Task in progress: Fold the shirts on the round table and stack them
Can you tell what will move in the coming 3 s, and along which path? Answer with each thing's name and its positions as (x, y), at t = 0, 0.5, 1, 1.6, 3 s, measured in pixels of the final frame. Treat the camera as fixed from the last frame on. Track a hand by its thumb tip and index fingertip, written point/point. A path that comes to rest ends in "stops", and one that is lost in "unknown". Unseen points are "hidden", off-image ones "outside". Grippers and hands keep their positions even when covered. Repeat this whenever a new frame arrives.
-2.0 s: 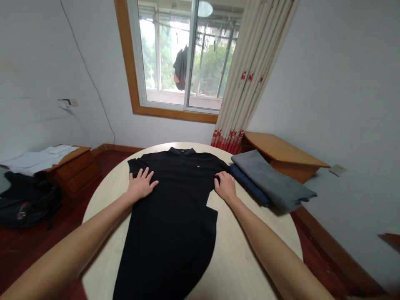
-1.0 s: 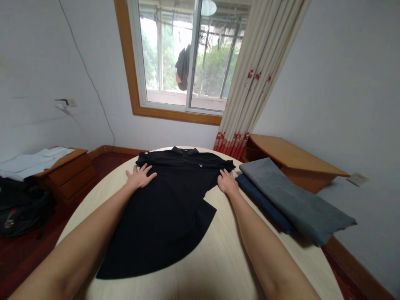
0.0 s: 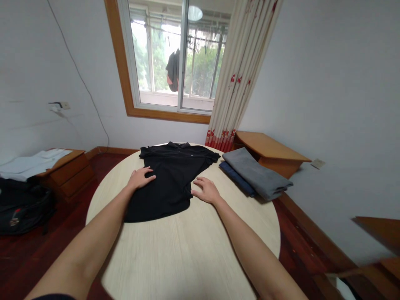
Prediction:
black polo shirt: (169, 178) (171, 177) (174, 177) (180, 175) (180, 200)
left hand: (155, 176)/(153, 171) (155, 186)/(155, 177) (156, 186)/(153, 179) (165, 206)/(163, 204) (172, 251)/(182, 217)
right hand: (191, 191)/(193, 183) (194, 189)/(190, 188) (210, 180)/(209, 175) (227, 174)/(224, 170) (207, 234)/(203, 201)

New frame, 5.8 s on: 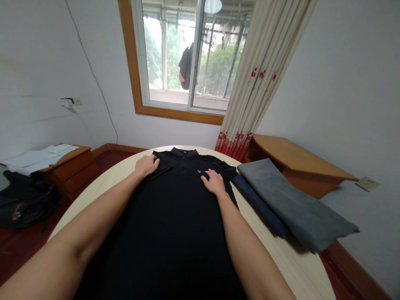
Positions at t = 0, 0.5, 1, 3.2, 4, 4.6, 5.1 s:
black polo shirt: (175, 215) (180, 211) (178, 215) (180, 211) (180, 211) (184, 211) (180, 219)
left hand: (160, 159)/(157, 159) (166, 162)/(159, 155) (174, 170)/(169, 164) (172, 175)/(169, 168) (172, 175)/(169, 168) unknown
right hand: (202, 176)/(205, 172) (202, 177)/(205, 172) (218, 174)/(228, 173) (215, 162)/(217, 161) (196, 160)/(199, 164) (205, 160)/(213, 156) (203, 172)/(208, 167)

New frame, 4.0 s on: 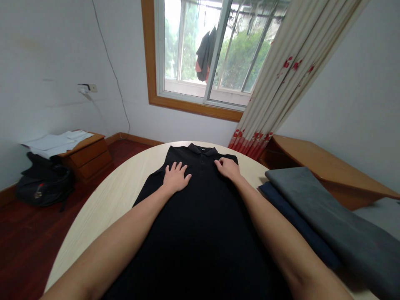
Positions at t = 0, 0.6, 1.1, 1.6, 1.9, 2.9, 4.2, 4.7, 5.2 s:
black polo shirt: (197, 214) (198, 212) (197, 223) (196, 233) (194, 233) (193, 224) (196, 222) (195, 213) (191, 205)
right hand: (217, 160)/(219, 164) (225, 160)/(232, 156) (224, 174)/(229, 168) (244, 200)/(246, 194) (247, 199)/(248, 194) (236, 189)/(235, 182) (235, 188)/(234, 182) (240, 173)/(236, 168) (239, 163)/(229, 158)

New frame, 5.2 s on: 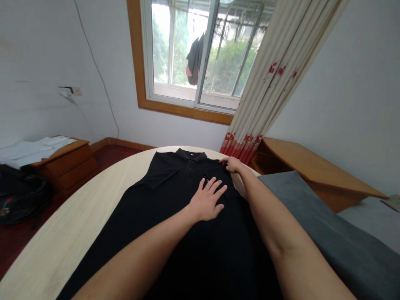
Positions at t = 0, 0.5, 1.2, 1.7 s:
black polo shirt: (178, 218) (177, 219) (179, 221) (181, 236)
left hand: (224, 206)/(226, 187) (225, 205)/(223, 191) (224, 204)/(221, 190) (217, 204)/(217, 193)
right hand: (229, 169)/(219, 163) (228, 164)/(227, 164) (218, 167)/(221, 166) (220, 190)/(221, 183)

